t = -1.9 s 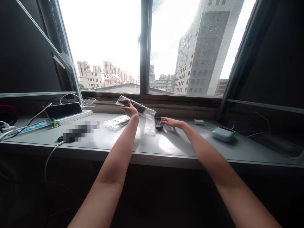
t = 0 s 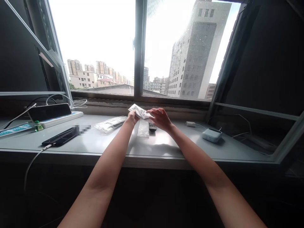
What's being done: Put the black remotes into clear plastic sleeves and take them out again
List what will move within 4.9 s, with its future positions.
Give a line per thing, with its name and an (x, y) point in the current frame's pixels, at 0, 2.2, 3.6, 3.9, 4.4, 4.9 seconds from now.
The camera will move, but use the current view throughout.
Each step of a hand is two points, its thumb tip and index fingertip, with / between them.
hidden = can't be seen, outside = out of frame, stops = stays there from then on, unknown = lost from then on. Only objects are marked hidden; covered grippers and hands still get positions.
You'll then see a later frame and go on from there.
black remote: (141, 113) (160, 119) (159, 125) stops
clear plastic sleeve: (140, 112) (143, 124) (144, 127) stops
left hand: (135, 111)/(138, 108) (139, 120)/(139, 116) (140, 122)/(140, 118) (146, 120)/(144, 117) (148, 126)/(147, 122) (150, 124)/(148, 118)
right hand: (150, 118)/(147, 119) (164, 121)/(163, 116) (158, 126)/(158, 122) stops

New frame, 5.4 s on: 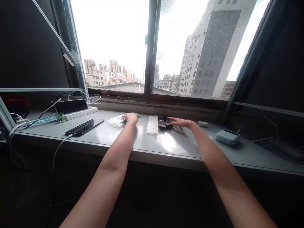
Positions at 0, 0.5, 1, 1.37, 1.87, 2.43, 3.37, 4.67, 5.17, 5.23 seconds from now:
black remote: (123, 120) (132, 116) (132, 115) (133, 114) (141, 108) (150, 112) (154, 112) (151, 110) stops
clear plastic sleeve: (121, 121) (132, 116) (132, 115) (133, 114) (142, 108) (151, 111) (154, 112) (151, 109) (146, 111) (146, 111)
right hand: (167, 124)/(167, 119) (169, 126)/(167, 121) (170, 127)/(166, 122) (170, 125)/(166, 121) (169, 124)/(167, 121) (170, 124)/(166, 121) (160, 112)/(158, 114) (160, 115)/(156, 115) (159, 114)/(155, 111) (159, 113)/(156, 110)

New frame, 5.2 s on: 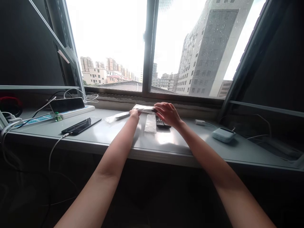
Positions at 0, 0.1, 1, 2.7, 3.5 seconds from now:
black remote: (149, 110) (150, 110) (178, 102) (174, 121) (173, 122)
clear plastic sleeve: (144, 109) (143, 109) (148, 116) (152, 123) (151, 123)
left hand: (137, 109)/(137, 107) (136, 109)/(136, 107) (142, 108)/(142, 108) (154, 120)/(153, 115) (155, 124)/(154, 120)
right hand: (157, 113)/(153, 109) (157, 112)/(154, 108) (194, 97)/(191, 97) (172, 121)/(173, 121) (172, 122)/(172, 120)

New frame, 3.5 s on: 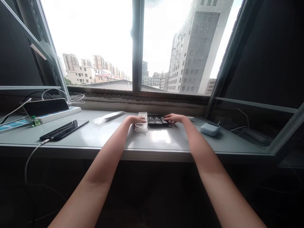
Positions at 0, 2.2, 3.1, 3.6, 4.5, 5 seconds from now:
black remote: (111, 117) hidden (131, 106) (138, 106) (140, 105) (141, 105)
clear plastic sleeve: (109, 117) hidden (131, 105) (137, 106) (139, 104) (140, 104)
right hand: (163, 120)/(163, 118) (165, 118)/(165, 117) (148, 111)/(144, 108) (148, 113)/(142, 111) (151, 108)/(144, 106) (149, 108)/(143, 106)

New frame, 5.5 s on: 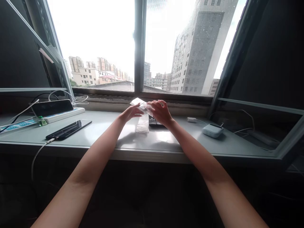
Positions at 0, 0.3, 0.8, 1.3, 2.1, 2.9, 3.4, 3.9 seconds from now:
black remote: (142, 106) (142, 106) (140, 107) (138, 108) (174, 103) (180, 116) (179, 122) (174, 121)
clear plastic sleeve: (141, 105) (141, 106) (139, 106) (136, 106) (134, 114) (139, 121) (141, 122) hidden
left hand: (142, 102)/(144, 108) (141, 103)/(144, 109) (136, 104)/(140, 107) (128, 104)/(132, 104) (130, 107)/(132, 106) (144, 113)/(142, 110) (141, 117)/(136, 120) unknown
right hand: (150, 109)/(145, 108) (151, 110)/(145, 108) (150, 111)/(146, 110) (149, 111)/(146, 110) (187, 97)/(187, 98) (175, 114)/(177, 112) (174, 123)/(182, 109) (172, 122)/(174, 118)

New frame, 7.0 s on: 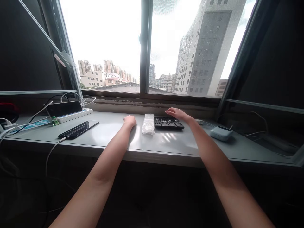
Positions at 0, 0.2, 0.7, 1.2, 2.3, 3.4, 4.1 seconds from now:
clear plastic sleeve: (148, 124) (148, 124) (148, 124) (148, 124) (152, 105) (155, 106) (138, 108)
left hand: (134, 121)/(133, 122) (134, 121)/(133, 122) (136, 117)/(135, 118) (136, 117)/(136, 118) (157, 114)/(155, 112) (151, 102)/(153, 106) (129, 100)/(138, 102)
right hand: (167, 112)/(167, 113) (156, 118)/(154, 114) (151, 126)/(149, 122) (150, 125)/(146, 124) (158, 114)/(158, 114) (164, 108)/(160, 104) (152, 122)/(147, 113)

